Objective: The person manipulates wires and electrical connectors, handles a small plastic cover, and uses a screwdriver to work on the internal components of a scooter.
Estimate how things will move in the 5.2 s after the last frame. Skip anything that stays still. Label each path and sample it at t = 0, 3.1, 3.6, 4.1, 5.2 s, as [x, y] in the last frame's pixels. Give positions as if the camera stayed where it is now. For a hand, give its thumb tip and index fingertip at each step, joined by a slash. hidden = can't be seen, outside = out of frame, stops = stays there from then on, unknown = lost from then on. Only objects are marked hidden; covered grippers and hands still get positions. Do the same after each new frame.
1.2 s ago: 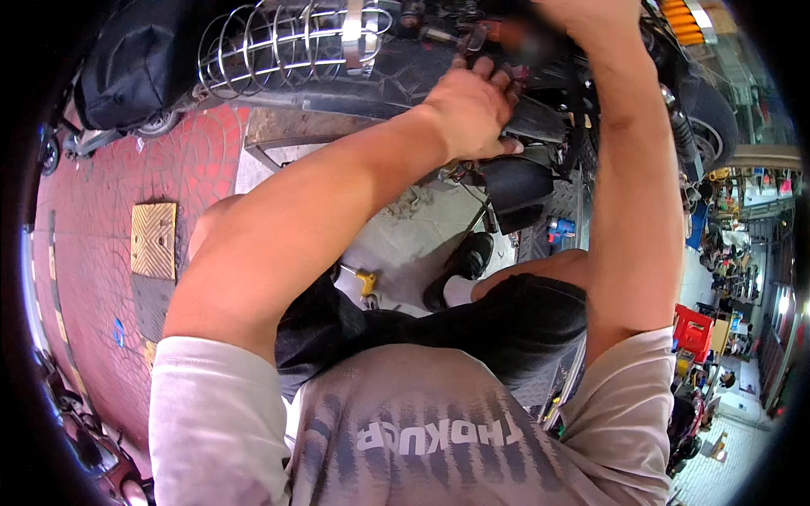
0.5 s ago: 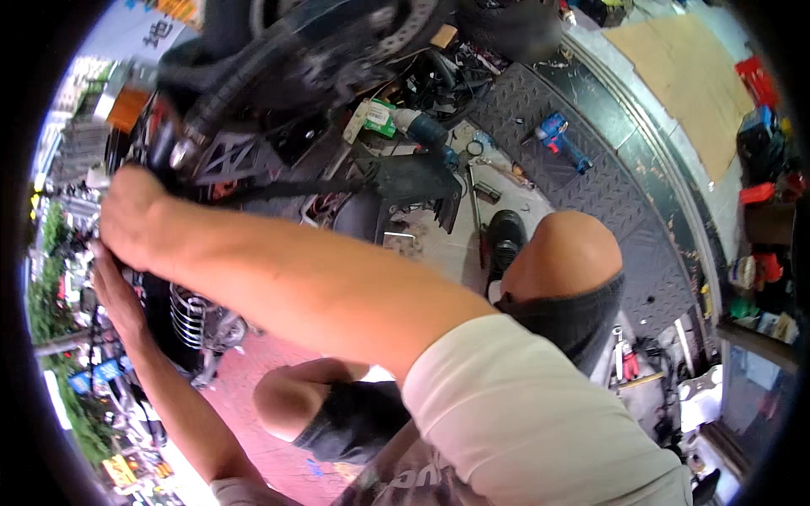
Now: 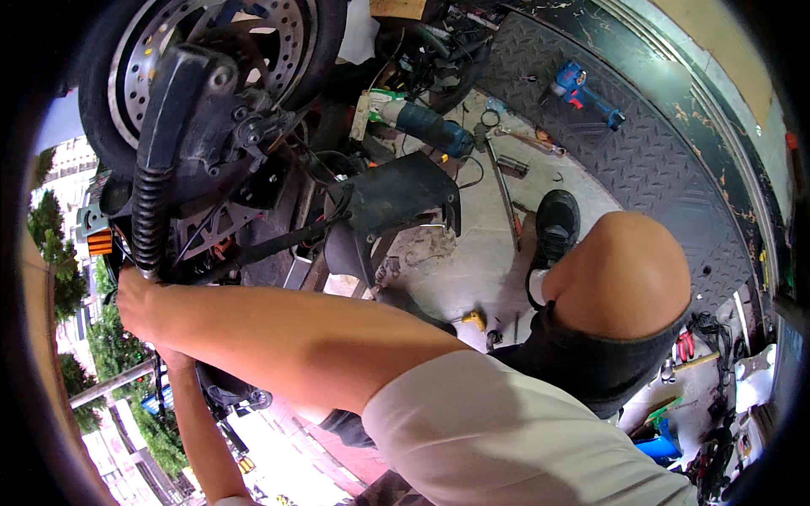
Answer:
right hand: [139, 296]/[141, 292] [403, 287]/[400, 282] [277, 258]/[273, 250] [379, 326]/[379, 320] [395, 274]/[393, 269]

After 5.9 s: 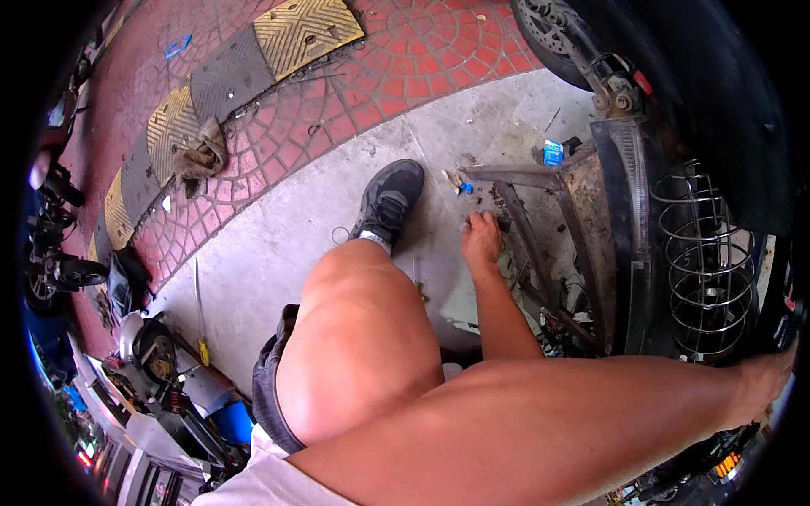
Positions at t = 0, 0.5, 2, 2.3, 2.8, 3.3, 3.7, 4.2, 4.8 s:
scooter front fork and stem assembly with wheel: hidden hidden [686, 449] [706, 402] [757, 280] hidden hidden hidden [791, 219]
small metal bolt: hidden hidden [569, 454] [610, 423] [642, 378] [664, 337] hidden hidden hidden
left hand: [711, 368]/[730, 365] [714, 373]/[731, 372] [750, 346]/[768, 363] [751, 337]/[772, 362] [767, 305]/[793, 260] unknown
right hand: [467, 226]/[471, 220] [467, 225]/[472, 220] [581, 451]/[582, 447] [601, 430]/[599, 425] [655, 366]/[655, 355] [659, 342]/[650, 329] [666, 329]/[666, 322] [662, 334]/[659, 320] [654, 352]/[652, 336]

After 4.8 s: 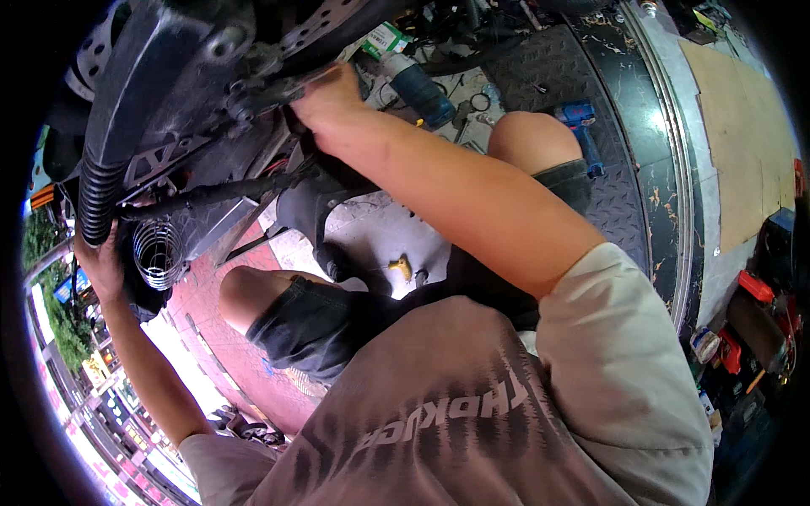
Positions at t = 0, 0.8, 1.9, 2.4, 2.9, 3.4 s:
scooter front fork and stem assembly with wheel: [101, 196] [94, 165] [57, 184] [52, 204] [56, 215] [141, 99]
left hand: [107, 219]/[95, 209] [105, 208]/[93, 197] [95, 211]/[84, 202] [90, 217]/[75, 203] [97, 205]/[82, 194] [119, 171]/[106, 152]
right hand: [268, 92]/[280, 80] [301, 65]/[305, 61] [257, 73]/[271, 71] [269, 69]/[274, 65] [246, 85]/[258, 80] [273, 77]/[277, 65]

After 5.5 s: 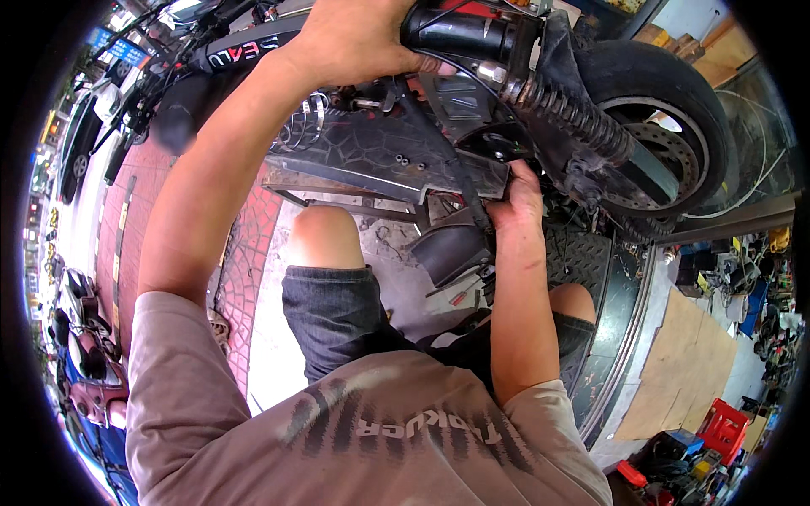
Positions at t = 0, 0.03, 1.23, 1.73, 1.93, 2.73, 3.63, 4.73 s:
scooter front fork and stem assembly with wheel: [563, 114] [563, 113] [571, 115] [571, 107] [573, 107] [575, 107] [430, 50] [505, 96]
small metal bolt: [402, 159] [402, 159] [402, 159] [402, 159] [402, 159] hidden [513, 171] hidden
left hand: [424, 64]/[404, 9] [424, 64]/[403, 9] [420, 64]/[407, 3] [432, 61]/[409, 5] [438, 64]/[409, 6] [455, 67]/[431, 2] [380, 45]/outside [401, 59]/outside
right hand: [509, 147]/[495, 136] [508, 148]/[494, 137] [510, 150]/[494, 140] [512, 147]/[498, 136] [527, 151]/[514, 143] [404, 158]/[413, 151] [515, 173]/[512, 175] [512, 153]/[515, 141]

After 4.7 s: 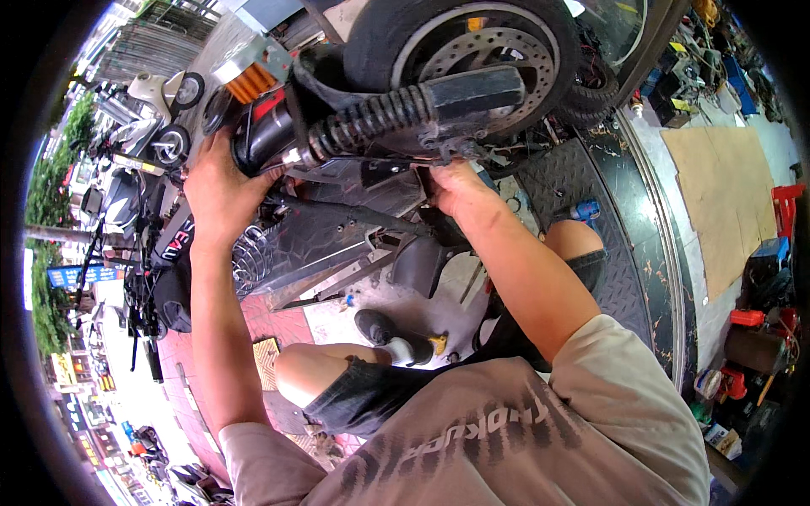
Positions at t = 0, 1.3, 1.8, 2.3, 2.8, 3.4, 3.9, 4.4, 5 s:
scooter front fork and stem assembly with wheel: [361, 124] [372, 120] [374, 120] stops

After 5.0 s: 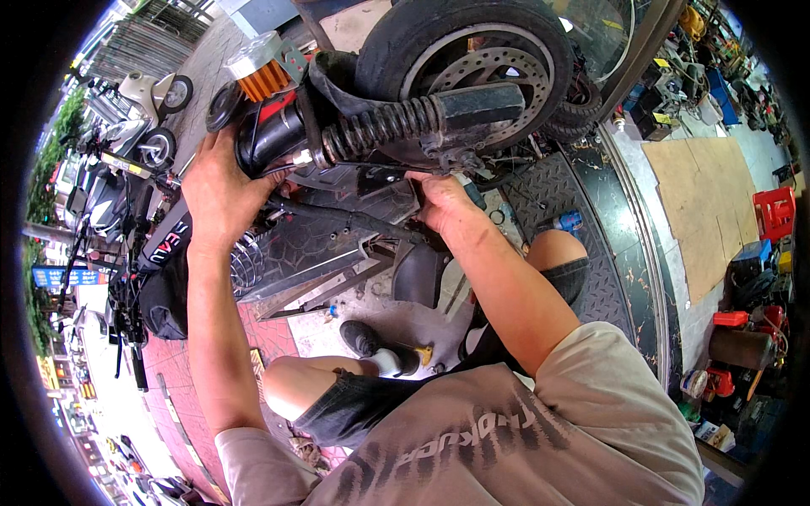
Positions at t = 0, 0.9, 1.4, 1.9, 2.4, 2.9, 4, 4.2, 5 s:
left hand: [273, 172]/[238, 122] [273, 170]/[238, 119] [273, 170]/[238, 117] [278, 168]/[239, 118] [271, 173]/[234, 124] [419, 269]/[410, 232] [420, 230]/[409, 199] [419, 230]/[409, 200] [435, 222]/[428, 201]
right hand: [413, 169]/[398, 163] [412, 162]/[400, 165] [408, 158]/[396, 155] [409, 158]/[397, 158] [406, 164]/[395, 160] [395, 176]/[385, 174] [386, 184]/[381, 181] [385, 186]/[373, 183] [410, 175]/[405, 185]

